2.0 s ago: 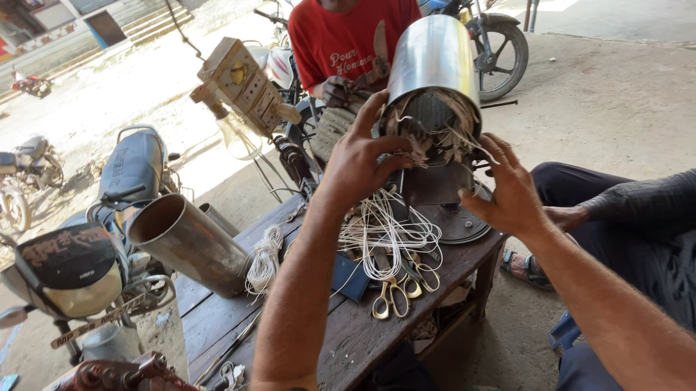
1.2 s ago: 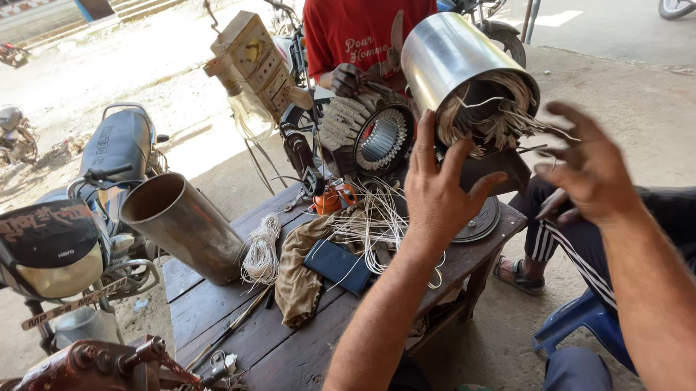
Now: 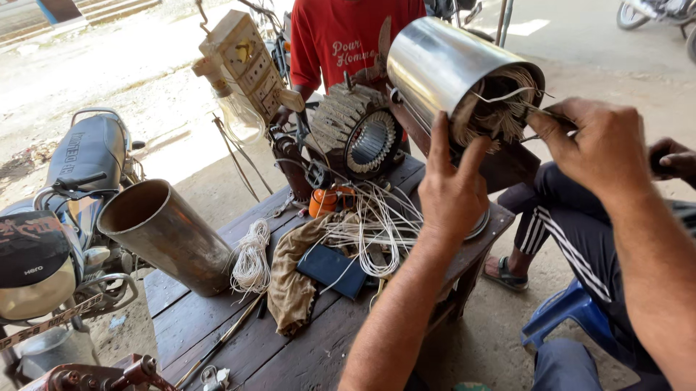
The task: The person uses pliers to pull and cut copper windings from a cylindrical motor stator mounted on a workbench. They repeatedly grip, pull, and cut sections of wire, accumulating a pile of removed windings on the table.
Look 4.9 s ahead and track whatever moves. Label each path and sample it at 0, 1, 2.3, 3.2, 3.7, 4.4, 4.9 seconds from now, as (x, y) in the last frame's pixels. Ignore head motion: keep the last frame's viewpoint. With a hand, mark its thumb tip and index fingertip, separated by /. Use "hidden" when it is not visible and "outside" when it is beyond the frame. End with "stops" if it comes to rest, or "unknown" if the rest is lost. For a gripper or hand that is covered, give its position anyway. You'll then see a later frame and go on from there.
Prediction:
shiny steel cylindrical motor stator: (462, 81) (443, 124) (443, 124) (443, 124) (443, 124) (443, 124) (458, 85)
rusty metal swivel cradle stand: (502, 168) (440, 183) (440, 183) (440, 183) (440, 183) (440, 183) (465, 163)
dark-handled pliers: hidden (403, 279) (504, 256) (431, 239) (484, 314) (542, 315) (525, 327)
dark blue smartphone: (333, 270) (333, 270) (275, 284) (294, 303) stops
brown cloth rag: (296, 272) (296, 272) (299, 255) (321, 247) stops
tangle of loose white wire: (375, 228) (375, 228) (375, 228) (410, 230) (403, 233) (595, 185) (595, 185)
left hand: (464, 166)/(482, 136) (399, 287)/(385, 263) (303, 311)/(296, 301) (434, 260)/(431, 262) (396, 260)/(399, 252) (438, 236)/(406, 208) (529, 188)/(498, 129)
right hand: (533, 124)/(549, 119) (406, 274)/(410, 263) (533, 275)/(515, 272) (441, 247)/(451, 249) (510, 325)/(500, 318) (570, 335)/(552, 327) (556, 346)/(545, 350)

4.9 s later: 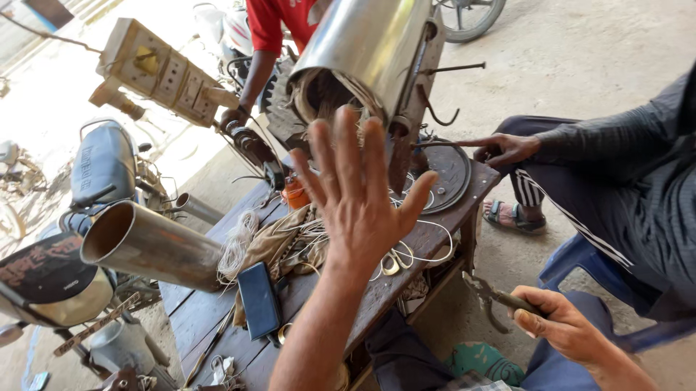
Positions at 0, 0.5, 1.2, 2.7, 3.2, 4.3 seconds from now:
shiny steel cylindrical motor stator: (359, 63) (356, 63) (355, 47) (374, 25) (377, 23) (379, 22)
rusty metal swivel cradle stand: (411, 136) (409, 121) (421, 103) (445, 142) (439, 145) (439, 145)
dark-handled pliers: (492, 298) (508, 292) (585, 266) (477, 85) (477, 78) (471, 80)
left hand: (436, 179)/(373, 127) (396, 157)/(365, 119) (347, 101)/(308, 73) (412, 88)/(397, 62) (411, 70)/(405, 68) (407, 100)/(406, 88)
right hand: (520, 316)/(513, 318) (533, 311)/(526, 311) (595, 311)/(561, 269) (481, 118)/(496, 122) (481, 93)/(499, 100) (505, 86)/(498, 71)

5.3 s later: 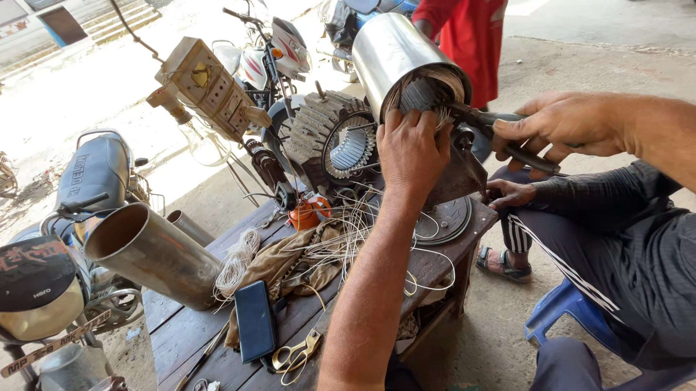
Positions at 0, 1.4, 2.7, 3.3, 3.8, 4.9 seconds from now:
left hand: (447, 127)/(432, 125) (443, 130)/(430, 132) (435, 136)/(429, 137) (438, 133)/(430, 125) (441, 137)/(439, 112) (446, 159)/(439, 160)
right hand: (497, 126)/(506, 153) (506, 159)/(498, 159) (500, 160)/(499, 146) (503, 156)/(499, 156) (500, 156)/(496, 148) (510, 144)/(520, 131)

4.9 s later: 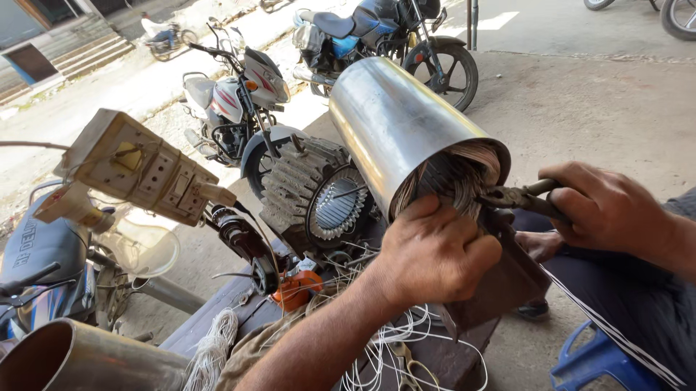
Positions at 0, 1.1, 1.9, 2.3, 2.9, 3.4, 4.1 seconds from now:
shiny steel cylindrical motor stator: (415, 139) (416, 150) (417, 150) (418, 152) (419, 148) (425, 150) (420, 155)
dark-handled pliers: (520, 198) (536, 185) (533, 198) (531, 194) (513, 193) (504, 201) (519, 198)
left hand: (477, 256)/(469, 261) (522, 269)/(492, 262) (513, 268)/(491, 268) (520, 282)/(486, 286) (499, 276)/(465, 294) (508, 270)/(471, 280) (510, 271)/(480, 257)
right hand: (546, 210)/(561, 197) (574, 229)/(584, 216) (546, 220)/(567, 228) (559, 237)/(573, 225) (541, 197)/(552, 191) (516, 221)/(524, 204) (538, 218)/(541, 232)

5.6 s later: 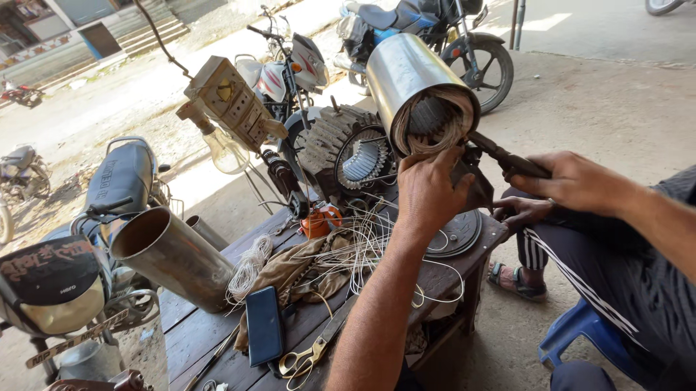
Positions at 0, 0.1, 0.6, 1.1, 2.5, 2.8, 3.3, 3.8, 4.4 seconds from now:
dark-handled pliers: (502, 157) (503, 153) (500, 144) (502, 150) (497, 150) (492, 139) (499, 171) (496, 163) (487, 159)
left hand: (471, 177)/(459, 149) (472, 182)/(457, 147) (478, 176)/(453, 164) (466, 187)/(451, 175) (461, 190)/(444, 195) (462, 187)/(443, 193) (447, 188)/(439, 176) (468, 186)/(455, 186) (468, 173)/(447, 172)
right hand: (513, 183)/(514, 185) (515, 176)/(515, 181) (508, 157)/(519, 170) (514, 173)/(526, 169) (510, 179)/(528, 178) (516, 126)/(521, 127) (495, 196)/(506, 200) (501, 178)/(493, 186) (485, 185)/(498, 186)

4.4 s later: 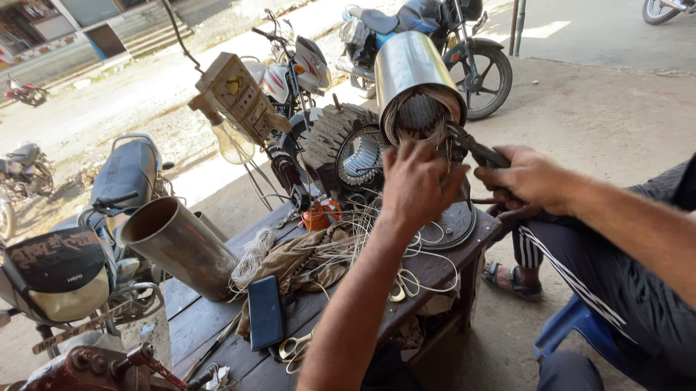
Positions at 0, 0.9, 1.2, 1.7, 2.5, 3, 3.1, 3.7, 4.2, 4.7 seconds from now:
dark-handled pliers: (478, 152) (546, 290) (537, 158) (499, 149) (484, 145) (605, 249) (591, 258) (557, 161) (507, 130) (490, 134)
strand of copper winding wire: hidden hidden hidden hidden (451, 141) (537, 189) (525, 226) (510, 225) hidden hidden
left hand: (460, 163)/(441, 163) (483, 122)/(466, 93) (462, 237)/(435, 224) (462, 189)/(446, 159) (478, 80)/(446, 64) (486, 122)/(467, 87) (477, 157)/(460, 114) (458, 153)/(465, 134) (460, 157)/(446, 153) (461, 153)/(457, 145)
right hand: (477, 176)/(489, 178) (586, 334)/(575, 298) (561, 202)/(561, 192) (508, 177)/(507, 170) (490, 177)/(491, 166) (624, 302)/(649, 277) (617, 291)/(641, 286) (555, 180)/(544, 185) (510, 158)/(525, 170) (492, 154)/(507, 161)

